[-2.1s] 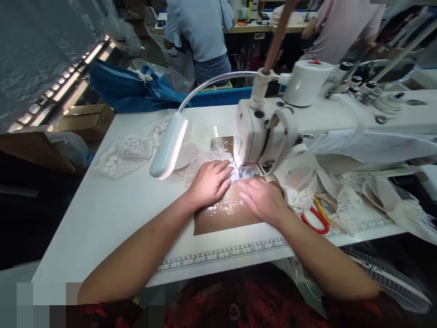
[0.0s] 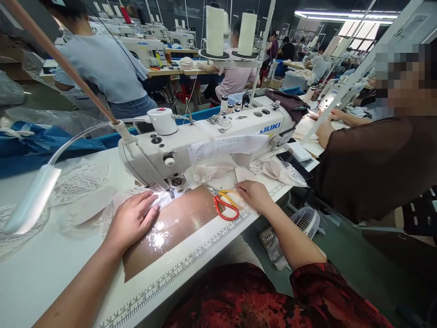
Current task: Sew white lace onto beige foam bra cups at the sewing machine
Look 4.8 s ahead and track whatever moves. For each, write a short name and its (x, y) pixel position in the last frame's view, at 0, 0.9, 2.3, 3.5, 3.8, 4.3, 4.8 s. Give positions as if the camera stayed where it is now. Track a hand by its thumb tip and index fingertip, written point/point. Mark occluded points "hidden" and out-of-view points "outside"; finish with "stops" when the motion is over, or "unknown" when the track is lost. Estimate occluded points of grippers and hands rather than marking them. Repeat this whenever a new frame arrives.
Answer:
black thread snips: hidden (249, 191) (200, 215) (158, 230) (162, 229) (165, 230) (171, 227)
beige bra cup with white lace: (143, 202) (139, 203) (150, 255) (146, 270) (146, 271) (154, 269) (152, 264)
beige bra cup with white lace: (247, 178) (255, 166) (253, 187) stops
left hand: (157, 207)/(158, 199) (156, 207)/(159, 199) (151, 236)/(157, 216) unknown
right hand: (239, 188)/(237, 189) (254, 180)/(251, 178) (201, 211)/(194, 212) (155, 236)/(156, 236) (158, 235)/(160, 234) (160, 240)/(162, 236) (166, 237)/(171, 235)

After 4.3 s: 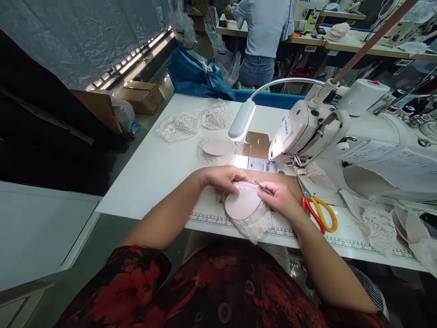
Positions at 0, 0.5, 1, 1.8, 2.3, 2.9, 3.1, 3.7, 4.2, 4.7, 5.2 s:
black thread snips: (264, 189) (278, 192) (277, 195) (262, 201) (274, 186) (261, 176) (267, 176) (256, 178) (260, 175) (255, 175) (261, 179)
beige bra cup with white lace: (247, 209) (253, 208) (246, 226) (241, 215) (266, 212) stops
beige bra cup with white lace: (217, 149) (217, 149) (217, 149) (224, 163) (229, 185) (233, 200) (232, 200) (235, 200) (236, 201) (231, 194) (233, 198)
left hand: (242, 196)/(253, 189) (239, 194)/(241, 191) (256, 203)/(255, 199) (237, 167)/(232, 163) (240, 165)/(237, 168) (252, 184)/(244, 185) (250, 183)/(249, 186) (253, 181)/(250, 184) (254, 181)/(253, 186) (235, 180)/(237, 178) (248, 182)/(248, 185)
right hand: (256, 193)/(254, 190) (269, 196)/(267, 196) (274, 200)/(269, 194) (251, 202)/(247, 191) (263, 189)/(262, 183) (255, 176)/(252, 181) (265, 172)/(256, 171) (254, 183)/(253, 180) (252, 181)/(251, 175) (250, 179)/(249, 186) (251, 181)/(249, 178)

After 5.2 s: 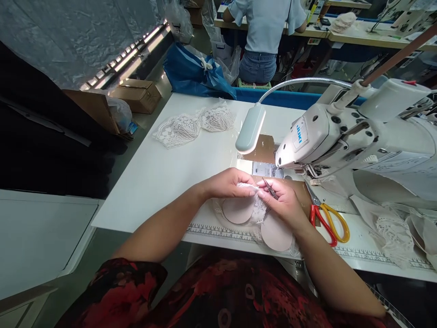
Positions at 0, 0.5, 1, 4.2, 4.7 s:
black thread snips: (270, 190) (266, 188) (285, 189) (341, 256) (300, 229)
beige bra cup with white lace: (429, 235) hidden hidden (296, 236) (210, 198)
beige bra cup with white lace: hidden hidden hidden (280, 225) (246, 193)
left hand: (256, 194)/(256, 196) (258, 191)/(258, 191) (256, 193)/(260, 192) (294, 238)/(291, 220) (208, 190)/(221, 171)
right hand: (260, 191)/(257, 187) (262, 192)/(257, 188) (271, 193)/(271, 184) (310, 250)/(296, 245) (294, 227)/(291, 213)

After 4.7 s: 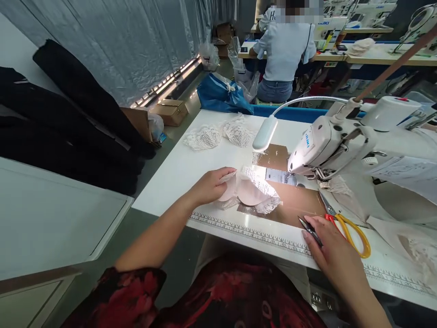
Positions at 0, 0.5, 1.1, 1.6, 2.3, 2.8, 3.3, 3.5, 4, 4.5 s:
red and yellow scissors: (345, 228) (345, 228) (340, 224) (327, 238) (302, 263) (282, 260) (283, 261) (283, 259) (300, 260) (314, 264)
beige bra cup with white lace: (227, 190) (223, 188) (229, 199) (220, 217) (239, 243) (239, 244) (240, 245) (241, 245) (207, 203) (208, 192)
beige bra cup with white lace: (258, 191) (255, 181) (255, 181) (255, 181) (255, 181) (255, 181) (255, 181) (255, 181) (255, 181) (259, 179)
left hand: (225, 185)/(237, 172) (213, 188)/(229, 174) (232, 203)/(233, 195) (233, 206)/(226, 210) (257, 229)/(255, 233) (254, 230)/(251, 236) (254, 230)/(250, 237) (256, 231)/(253, 236) (235, 180)/(231, 169) (265, 188)/(258, 193)
right hand: (305, 231)/(302, 218) (316, 235)/(314, 222) (340, 243)/(339, 229) unknown

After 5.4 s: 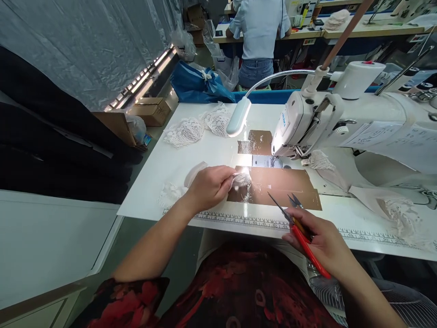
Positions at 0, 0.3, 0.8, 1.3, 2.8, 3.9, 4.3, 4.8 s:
red and yellow scissors: (298, 233) (293, 224) (282, 246) (280, 242) (331, 218) (352, 247) (321, 266) (278, 258)
beige bra cup with white lace: (236, 181) (241, 222) (237, 229) (239, 238) (197, 163) (189, 166) stops
beige bra cup with white lace: (326, 169) (326, 169) (326, 169) (326, 169) (326, 169) (315, 192) (235, 202) (235, 202)
beige bra cup with white lace: (393, 210) (393, 210) (393, 210) (393, 210) (393, 210) (288, 208) (242, 228) (228, 249)
left hand: (234, 179)/(238, 183) (249, 219)/(247, 216) (246, 207)/(249, 211) (252, 218)/(256, 226) (207, 169)/(206, 157) (307, 192)/(311, 199) (252, 216)/(255, 218) (237, 230)/(240, 240)
right hand: (283, 234)/(281, 215) (275, 226)/(275, 204) (273, 253)/(264, 230) (268, 250)/(263, 223) (334, 214)/(331, 200) (340, 238)/(334, 225) (309, 278)/(296, 236) (268, 278)/(253, 243)

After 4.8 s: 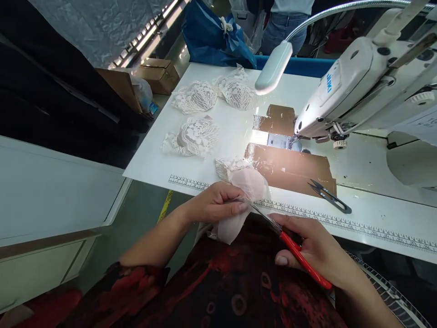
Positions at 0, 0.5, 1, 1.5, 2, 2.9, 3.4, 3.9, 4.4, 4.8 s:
red and yellow scissors: (287, 240) (268, 235) (270, 231) (300, 223) (326, 222) (321, 214) (297, 240) (289, 234) (293, 234) (295, 235)
beige bra cup with white lace: (246, 179) (246, 179) (246, 179) (242, 177) (245, 204) (265, 223) (260, 221) (262, 224) (262, 224) (266, 224)
left hand: (248, 207)/(247, 217) (238, 214)/(242, 222) (239, 210)/(245, 217) (254, 203)/(251, 205) (262, 198)/(264, 201) (273, 220)/(279, 221) (263, 213)/(273, 212) (267, 221)/(276, 218) (268, 220)/(275, 218) (273, 220)/(281, 218)
right hand: (273, 256)/(261, 222) (252, 251)/(248, 213) (260, 231)/(256, 213) (284, 221)/(283, 203) (300, 215)/(303, 193) (299, 214)/(300, 189) (284, 245)/(278, 227) (274, 241)/(271, 209) (279, 232)/(273, 213) (281, 234)/(276, 220)

